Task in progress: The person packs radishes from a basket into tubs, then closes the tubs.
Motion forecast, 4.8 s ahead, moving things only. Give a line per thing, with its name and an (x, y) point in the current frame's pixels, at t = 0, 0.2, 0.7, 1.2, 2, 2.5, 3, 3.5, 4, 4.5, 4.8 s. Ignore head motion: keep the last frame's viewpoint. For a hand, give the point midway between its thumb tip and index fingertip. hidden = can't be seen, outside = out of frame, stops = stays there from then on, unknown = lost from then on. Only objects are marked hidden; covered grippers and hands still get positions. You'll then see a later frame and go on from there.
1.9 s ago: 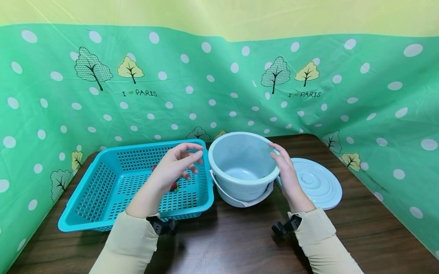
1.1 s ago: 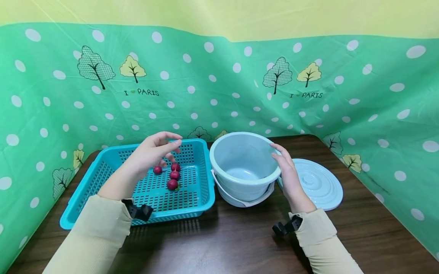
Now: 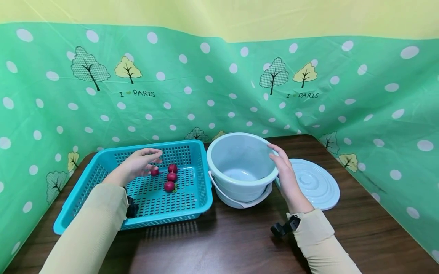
red radish with long thin root: (154, 170) (154, 170) (154, 170) (154, 170) (155, 174) (155, 176) (154, 179) (153, 178) (159, 172) (171, 159) (178, 154)
left hand: (168, 152) (168, 154) (161, 164) (159, 167) (161, 170) (160, 175) (158, 181) (161, 180) (167, 174) (180, 160) (187, 154)

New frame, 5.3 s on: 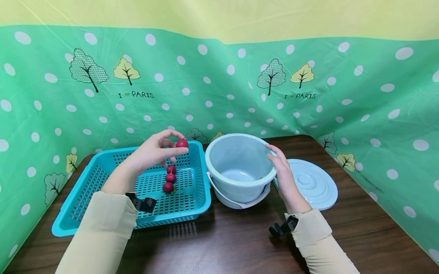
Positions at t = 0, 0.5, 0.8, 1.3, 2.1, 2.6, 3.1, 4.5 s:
red radish with long thin root: (182, 145) (184, 140) (192, 149) (203, 156) (208, 158) (214, 160) (215, 159) (233, 142)
left hand: (191, 144) (193, 139) (201, 148) (211, 156) (217, 159) (224, 161) (227, 161) (248, 142)

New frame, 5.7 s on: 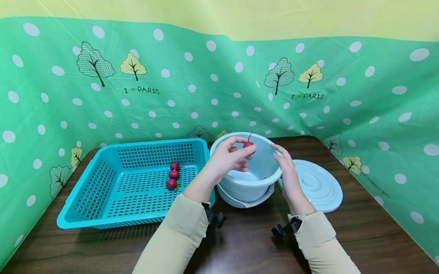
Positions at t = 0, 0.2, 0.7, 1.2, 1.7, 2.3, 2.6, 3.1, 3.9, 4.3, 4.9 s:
red radish with long thin root: (249, 146) (249, 146) (249, 148) (247, 145) (233, 171) stops
left hand: (260, 146) (261, 147) (260, 148) (259, 145) (260, 148) (257, 146) (253, 144) (239, 140) (216, 140) (209, 140) (203, 143)

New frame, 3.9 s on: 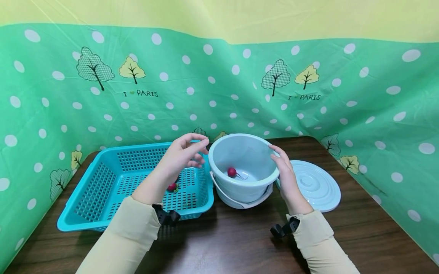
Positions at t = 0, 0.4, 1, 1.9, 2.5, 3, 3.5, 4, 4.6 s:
left hand: (214, 141) (207, 141) (202, 144) (198, 146) (197, 147) (193, 150) (187, 157) (185, 165) (179, 172)

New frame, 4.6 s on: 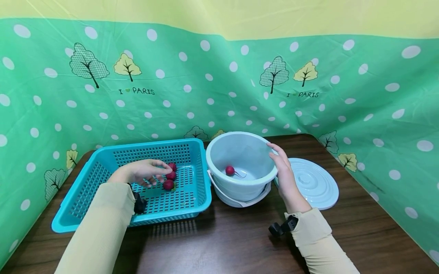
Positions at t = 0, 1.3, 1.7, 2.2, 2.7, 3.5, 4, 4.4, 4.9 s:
red radish with green stem: (168, 185) (168, 185) (170, 182) (174, 174) (183, 165) (194, 150) (197, 152) (201, 149) (217, 155)
left hand: (177, 171) (178, 181) (180, 178) (183, 171) (193, 165) (203, 148) (205, 148) (207, 145) (223, 152)

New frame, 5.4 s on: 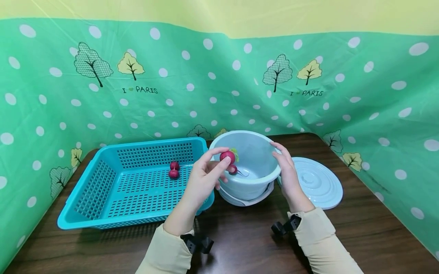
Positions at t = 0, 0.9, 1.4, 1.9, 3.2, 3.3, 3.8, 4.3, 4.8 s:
left hand: (236, 155) (240, 159) (239, 158) (239, 158) (233, 157) (233, 157) (232, 158) (220, 152) (216, 151)

